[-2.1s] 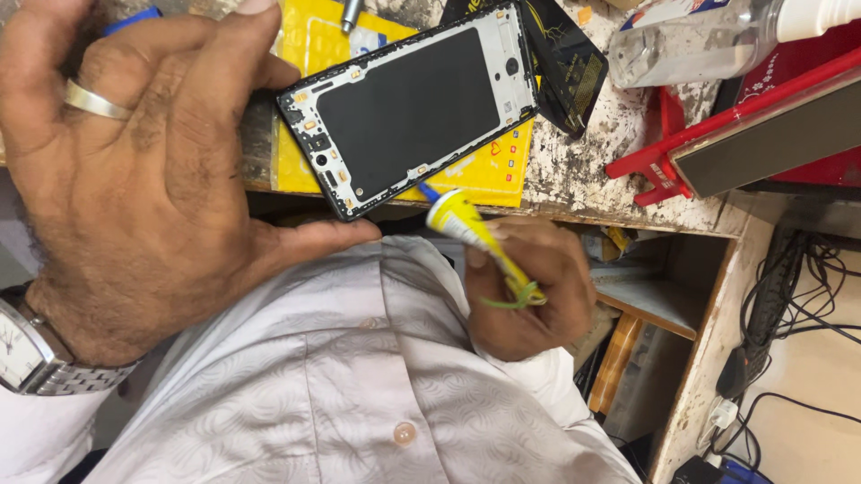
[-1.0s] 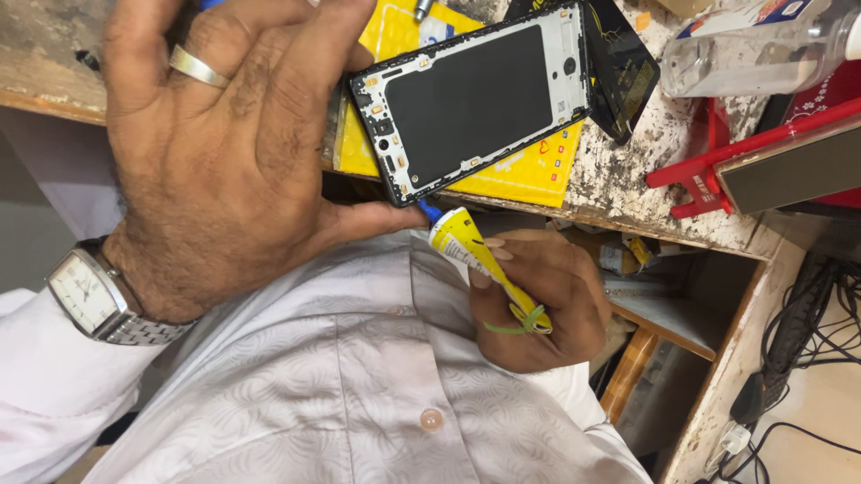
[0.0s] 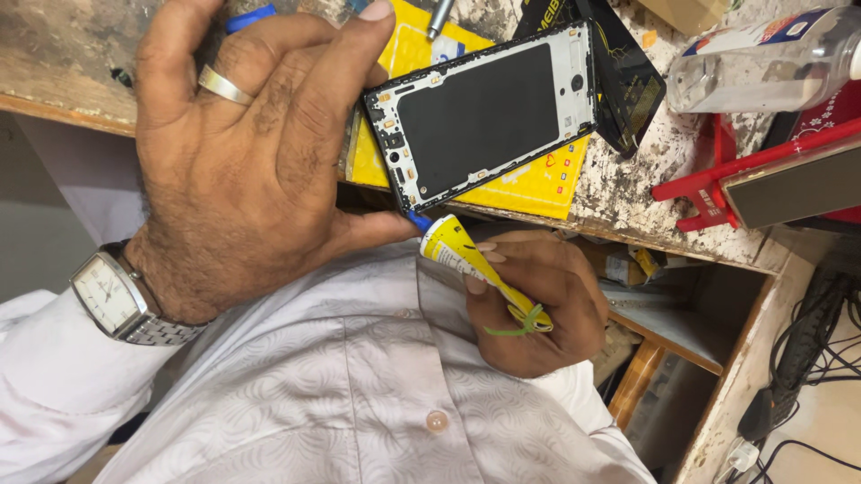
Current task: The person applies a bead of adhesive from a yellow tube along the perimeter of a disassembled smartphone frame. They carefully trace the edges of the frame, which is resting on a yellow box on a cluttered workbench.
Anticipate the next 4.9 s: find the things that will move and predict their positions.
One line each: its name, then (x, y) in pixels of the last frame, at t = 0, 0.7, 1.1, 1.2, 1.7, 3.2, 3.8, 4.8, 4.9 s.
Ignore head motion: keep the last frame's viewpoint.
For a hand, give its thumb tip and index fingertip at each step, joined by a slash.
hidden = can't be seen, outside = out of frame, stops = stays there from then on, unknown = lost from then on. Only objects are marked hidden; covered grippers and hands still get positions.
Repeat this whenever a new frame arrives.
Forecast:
smartphone frame: (479, 117) (482, 121) (483, 120) (484, 116) (484, 120) (443, 115) (461, 116) (485, 119) (477, 125)
yellow glue tube: (474, 265) (554, 255) (569, 247) (547, 242) (557, 234) (600, 205) (585, 209) (509, 253) (534, 243)
left hand: (398, 233)/(351, 25) (404, 230)/(355, 36) (401, 207)/(362, 29) (401, 204)/(363, 27) (392, 219)/(369, 29) (351, 222)/(316, 47) (368, 220)/(333, 40) (417, 229)/(341, 19) (412, 239)/(331, 26)
right hand: (471, 262)/(501, 264) (545, 270)/(572, 259) (565, 253)/(591, 249) (550, 249)/(577, 246) (553, 235)/(582, 236) (594, 210)/(613, 213) (582, 215)/(603, 218) (508, 253)/(539, 248) (527, 243)/(556, 236)

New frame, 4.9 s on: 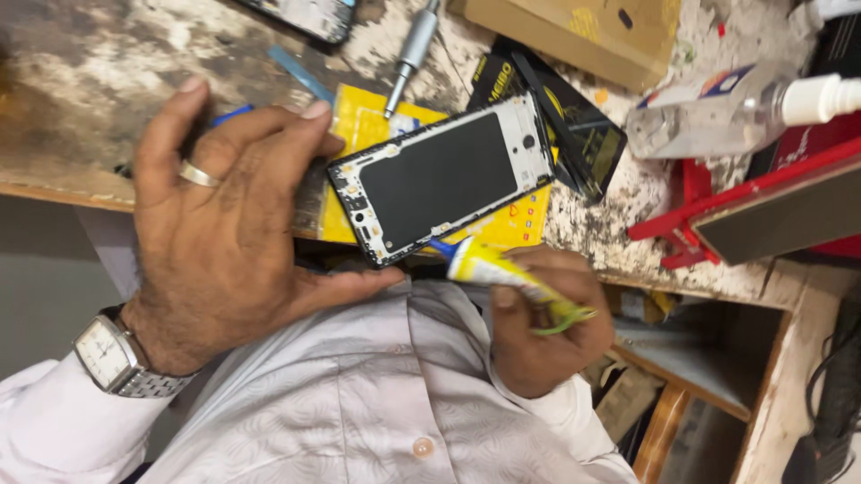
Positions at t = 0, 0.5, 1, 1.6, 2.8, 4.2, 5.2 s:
smartphone frame: (441, 179) (411, 183) (404, 175) (403, 172) (446, 168) (429, 219) (421, 221)
yellow glue tube: (509, 278) (484, 196) (427, 182) (430, 180) (518, 196) (459, 201) (429, 185)
left hand: (392, 279)/(312, 110) (376, 275)/(294, 114) (374, 272)/(291, 102) (374, 267)/(290, 104) (373, 259)/(296, 109) (359, 293)/(254, 145) (357, 292)/(253, 148)
right hand: (501, 279)/(529, 271) (474, 206)/(499, 201) (422, 188)/(437, 184) (426, 187)/(442, 185) (509, 206)/(538, 199) (453, 215)/(501, 202) (426, 197)/(473, 191)

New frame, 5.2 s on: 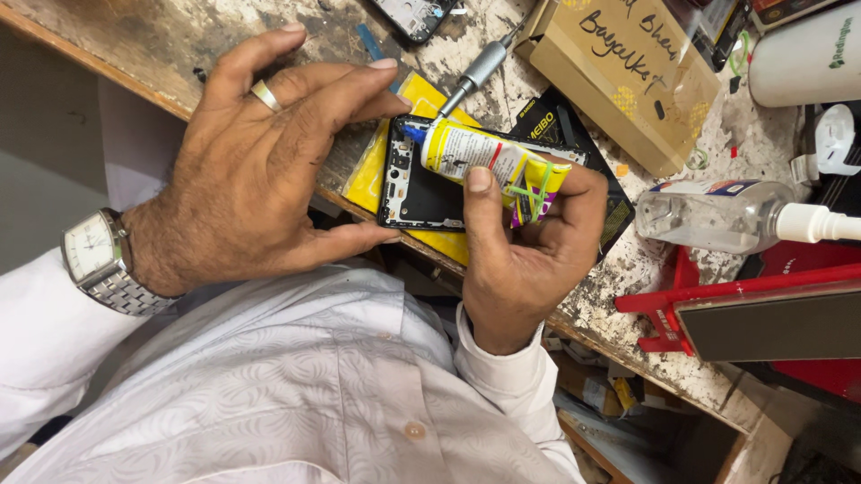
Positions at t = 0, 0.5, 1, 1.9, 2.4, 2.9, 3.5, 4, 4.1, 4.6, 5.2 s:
smartphone frame: (482, 181) (480, 183) (479, 182) (477, 178) (477, 177) (477, 172) (474, 174) (491, 163) stops
yellow glue tube: (488, 164) (484, 177) (481, 185) (474, 201) (474, 210) (473, 221) (540, 242) (663, 265) (661, 266) (660, 265) (650, 252)
left hand: (394, 242)/(384, 67) (392, 242)/(385, 67) (394, 243)/(382, 65) (391, 240)/(380, 62) (389, 238)/(382, 63) (386, 235)/(376, 59) (391, 236)/(378, 55) (396, 227)/(390, 47) (397, 231)/(390, 56) (389, 239)/(381, 90) (358, 231)/(361, 220)
right hand: (483, 173)/(523, 180) (480, 184)/(519, 190) (478, 192)/(517, 197) (470, 207)/(511, 211) (469, 216)/(513, 220) (466, 226)/(511, 231) (539, 253)/(579, 237) (659, 279)/(672, 260) (659, 277)/(675, 258) (660, 277)/(692, 255) (645, 267)/(660, 256)

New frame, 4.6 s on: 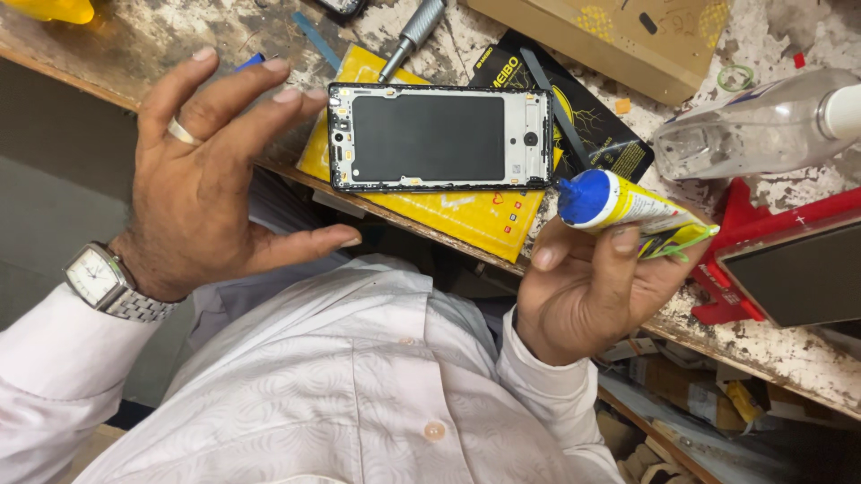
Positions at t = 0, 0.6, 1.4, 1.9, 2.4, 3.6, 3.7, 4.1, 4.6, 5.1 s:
smartphone frame: (440, 137) (440, 137) (440, 137) (440, 163) (430, 164) stops
yellow glue tube: (632, 212) (622, 202) (600, 196) (553, 201) (491, 196) (461, 183) stops
left hand: (349, 236)/(288, 103) (321, 233)/(311, 222) (364, 239)/(314, 89) (374, 228)/(324, 106) (371, 230)/(313, 99) (367, 233)/(307, 94) stops
right hand: (628, 225)/(672, 195) (614, 218)/(638, 204) (597, 209)/(617, 197) (545, 212)/(590, 210) (487, 205)/(540, 204) (456, 193)/(512, 182) (456, 192)/(512, 181) (457, 194)/(510, 183) (456, 194)/(511, 183) (457, 195)/(516, 187)

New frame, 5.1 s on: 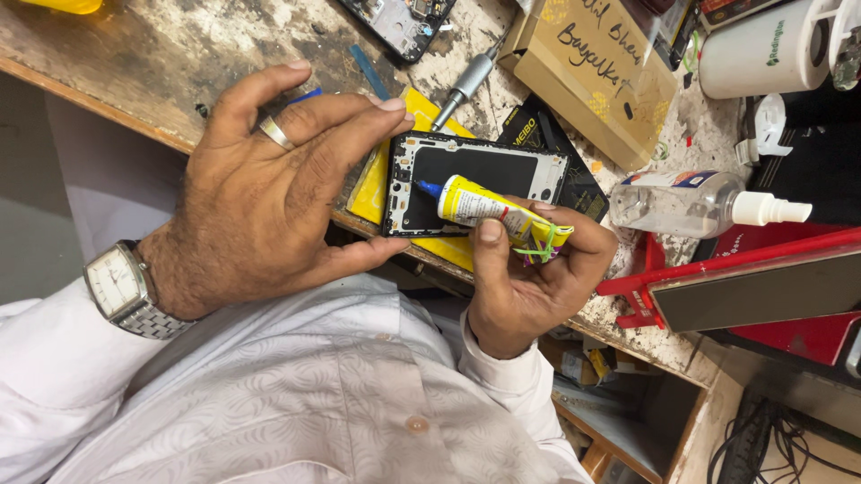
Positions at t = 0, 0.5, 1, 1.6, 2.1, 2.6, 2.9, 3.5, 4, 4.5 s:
smartphone frame: (475, 188) (474, 187) (474, 187) (476, 188) (479, 186) (487, 189) stops
yellow glue tube: (498, 214) (496, 211) (495, 206) (512, 205) (653, 222) (780, 319) (661, 288) (491, 234) (487, 228) (512, 229)
left hand: (402, 251)/(389, 109) (403, 249)/(387, 110) (401, 248)/(388, 111) (405, 250)/(389, 110) (405, 247)/(392, 109) (398, 236)/(390, 115) (398, 235)/(392, 129) (396, 235)/(386, 143) stops
right hand: (493, 223)/(549, 225) (490, 221)/(546, 220) (489, 217)/(544, 216) (508, 212)/(562, 215) (655, 247)/(670, 225) (764, 339)/(776, 314) (648, 295)/(677, 294) (490, 235)/(526, 237) (487, 237)/(524, 235) (508, 238)/(544, 238)

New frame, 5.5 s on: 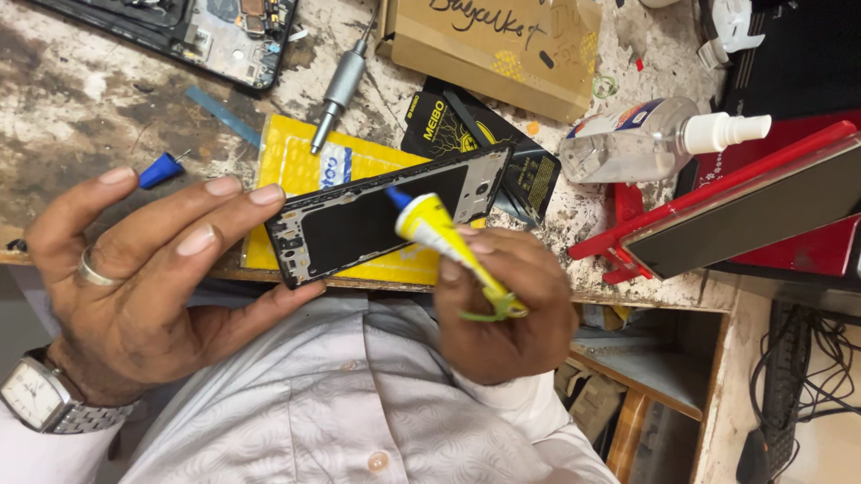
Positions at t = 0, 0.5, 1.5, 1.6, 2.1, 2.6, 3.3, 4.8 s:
smartphone frame: (387, 214) (389, 213) (388, 214) (383, 214) (380, 214) (377, 214) (378, 213) (362, 215)
yellow glue tube: (451, 243) (441, 245) (481, 237) (477, 238) (500, 234) (485, 235) (535, 224) (540, 221)
left hand: (296, 296)/(223, 226) (298, 292)/(228, 224) (287, 282)/(222, 222) (283, 281)/(215, 223) (278, 285)/(217, 229) (283, 281)/(212, 233) (284, 278)/(216, 238) (266, 278)/(193, 246)
right hand: (453, 256)/(490, 252) (449, 254)/(481, 249) (480, 246)/(518, 245) (483, 247)/(520, 245) (493, 242)/(530, 241) (485, 246)/(521, 243) (522, 232)/(561, 234) (527, 231)/(563, 232)

